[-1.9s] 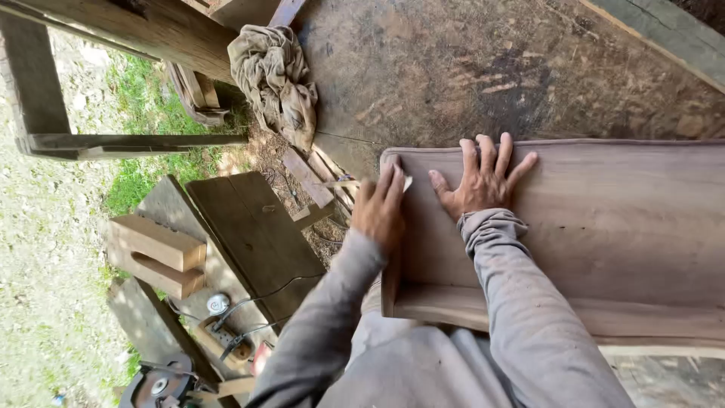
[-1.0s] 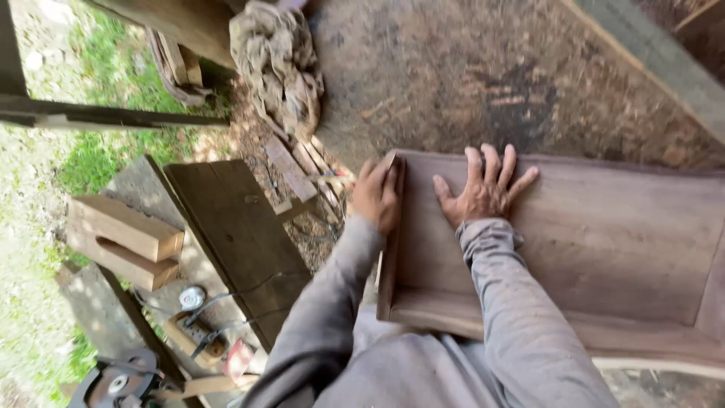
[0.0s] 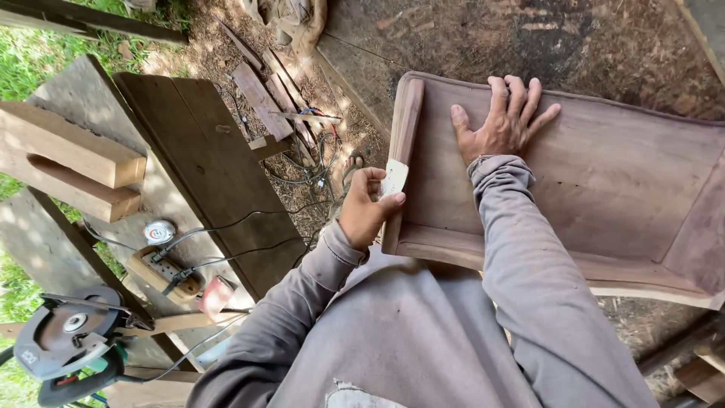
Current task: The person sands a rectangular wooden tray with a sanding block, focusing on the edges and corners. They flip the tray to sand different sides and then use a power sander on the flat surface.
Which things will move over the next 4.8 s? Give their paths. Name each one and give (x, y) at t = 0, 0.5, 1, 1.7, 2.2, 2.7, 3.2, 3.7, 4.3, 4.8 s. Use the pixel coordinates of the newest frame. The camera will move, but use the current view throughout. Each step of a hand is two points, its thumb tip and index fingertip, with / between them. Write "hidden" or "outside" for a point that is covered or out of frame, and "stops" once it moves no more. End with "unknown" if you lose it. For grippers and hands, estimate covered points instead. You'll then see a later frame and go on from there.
wooden tray: (566, 187) (554, 192) (561, 201) (569, 201) (564, 197) (569, 195) (575, 192) (566, 188) (558, 175) (539, 159)
small white sanding block: (393, 179) (395, 195) (412, 119) (420, 106) (419, 110) (407, 168) (420, 98) (410, 126) (419, 114) (414, 141)
left hand: (398, 195)/(385, 175) (399, 192)/(381, 189) (417, 127)/(397, 131) (424, 112)/(399, 117) (425, 121)/(405, 123) (413, 168)/(390, 170) (428, 95)/(405, 104) (414, 129)/(393, 135) (426, 110)/(413, 119) (422, 143)/(407, 153)
right hand: (454, 109)/(493, 77) (458, 110)/(498, 80) (458, 113)/(500, 88) (461, 119)/(502, 91) (460, 118)/(501, 94) (462, 113)/(504, 85) (461, 112)/(503, 83) (457, 110)/(498, 78) (457, 106)/(497, 72) (466, 106)/(506, 71)

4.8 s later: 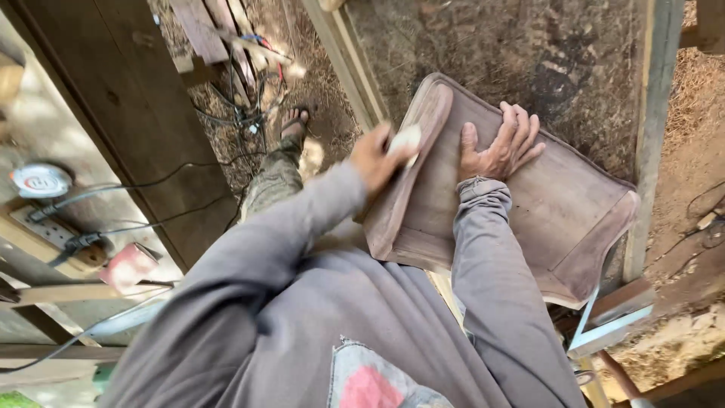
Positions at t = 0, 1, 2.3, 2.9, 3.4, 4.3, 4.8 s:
wooden tray: (504, 195) (502, 204) (545, 238) (562, 217) (546, 194) (534, 197) hidden
small white sanding block: (404, 142) (419, 161) (475, 191) (478, 214) outside (432, 213) (435, 194)
left hand: (413, 147)/(392, 150) (425, 163)/(411, 157) (478, 192)/(471, 182) (482, 206)/(478, 201) outside (434, 199)/(434, 193) (436, 198)/(432, 185)
right hand: (462, 127)/(502, 108) (466, 127)/(503, 112) (532, 265)/(578, 290) (521, 237)/(537, 268) (468, 248)/(455, 231) (536, 251)/(562, 264) unknown

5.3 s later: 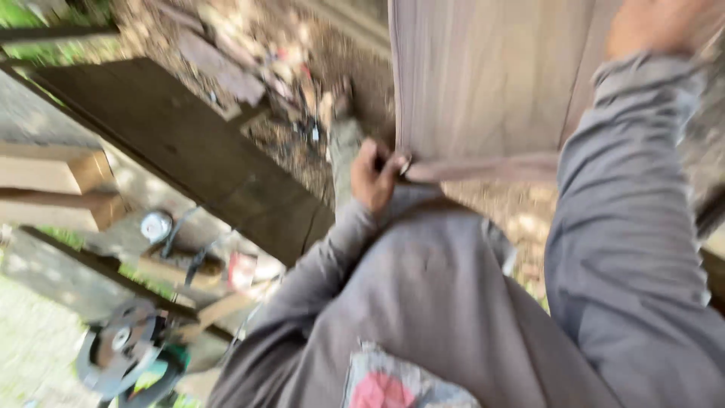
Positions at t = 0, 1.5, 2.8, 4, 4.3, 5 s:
wooden tray: hidden (484, 52) (504, 5) outside outside outside
small white sanding block: (401, 165) hidden hidden (392, 39) outside outside
left hand: (402, 143)/(385, 146) (400, 47)/(390, 28) outside (394, 37)/(386, 23) outside outside

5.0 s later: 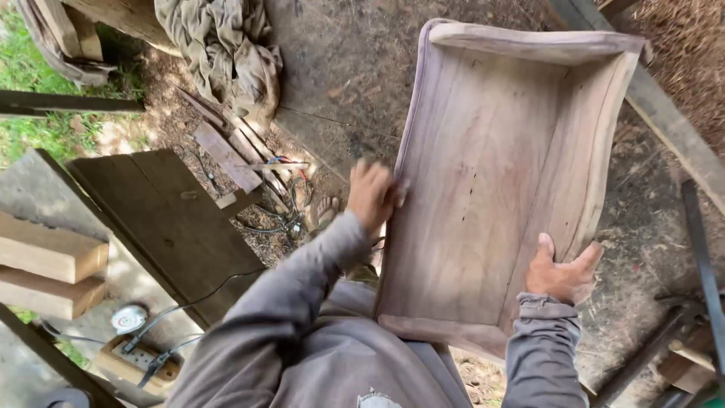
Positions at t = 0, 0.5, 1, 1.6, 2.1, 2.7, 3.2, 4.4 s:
wooden tray: (498, 187) (499, 176) (499, 180) (499, 188) (502, 193) (505, 222) (504, 238) (578, 260)
small white sanding block: (399, 190) (412, 143) (423, 79) (424, 105) (417, 183) (409, 262) (475, 340) outside
left hand: (405, 180)/(392, 178) (417, 136)/(407, 130) (419, 74)/(414, 70) (423, 92)/(415, 95) unknown
right hand: (542, 235)/(600, 242) (546, 231)/(603, 238) (551, 235)/(607, 240) (550, 235)/(606, 240) (557, 241)/(613, 245) (564, 251)/(615, 257) (569, 241)/(601, 238) outside/(560, 396)

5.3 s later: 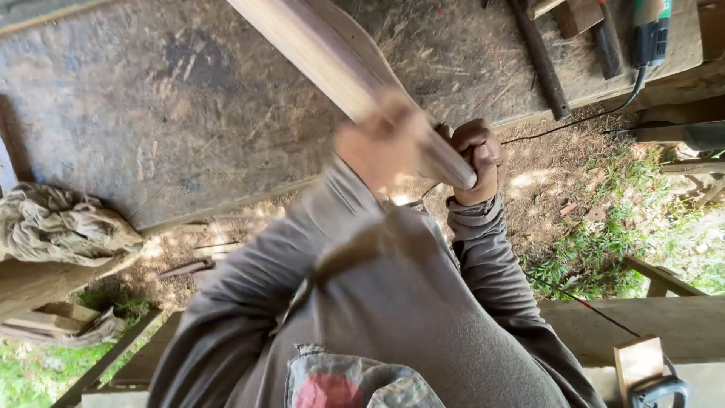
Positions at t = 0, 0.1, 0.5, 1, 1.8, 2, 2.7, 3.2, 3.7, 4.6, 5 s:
wooden tray: (334, 62) (361, 82) (371, 91) (351, 71) (331, 72) (331, 53) (320, 65) (397, 90) (406, 139) (399, 140) (390, 145)
small white sanding block: (410, 127) (342, 57) (330, 32) outside (321, 55) (388, 84) outside hidden hidden hidden hidden
left hand: (416, 115)/(403, 122) (358, 62)/(347, 66) (351, 60)/(336, 60) outside (340, 75)/(339, 58) (374, 83)/(372, 65) outside (428, 154)/(380, 115) (391, 169)/(365, 126) (349, 222)/(368, 183) (319, 216)/(320, 201)
right hand: (486, 148)/(458, 151) (486, 150)/(459, 152) (493, 155)/(471, 155) (509, 163)/(485, 162) (504, 177)/(474, 177) (511, 175)/(478, 173) (495, 179)/(469, 171) (466, 260)/(466, 219) (413, 296)/(416, 256) (519, 150)/(456, 112) (470, 120)/(442, 113)

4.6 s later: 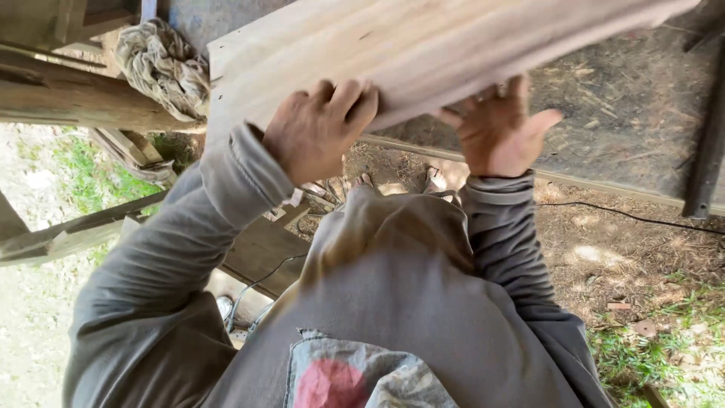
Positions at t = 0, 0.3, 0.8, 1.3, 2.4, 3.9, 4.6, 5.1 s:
wooden tray: (413, 51) (415, 69) (406, 82) (412, 85) (398, 80) (427, 18) (395, 111) (509, 119)
left hand: (336, 127)/(366, 90) (317, 113)/(322, 96) (250, 87)/(244, 66) (229, 82)/(229, 56) (192, 118)/(190, 96) (377, 134)/(363, 132) (357, 174)/(336, 171) (405, 121)/(402, 100)
right hand: (536, 115)/(493, 48) (512, 74)/(493, 65) (523, 69)/(496, 57) (600, 97)/(550, 70) (510, 163)/(506, 134) (675, 50)/(651, 31) (487, 217)/(486, 217) (435, 248)/(434, 249)

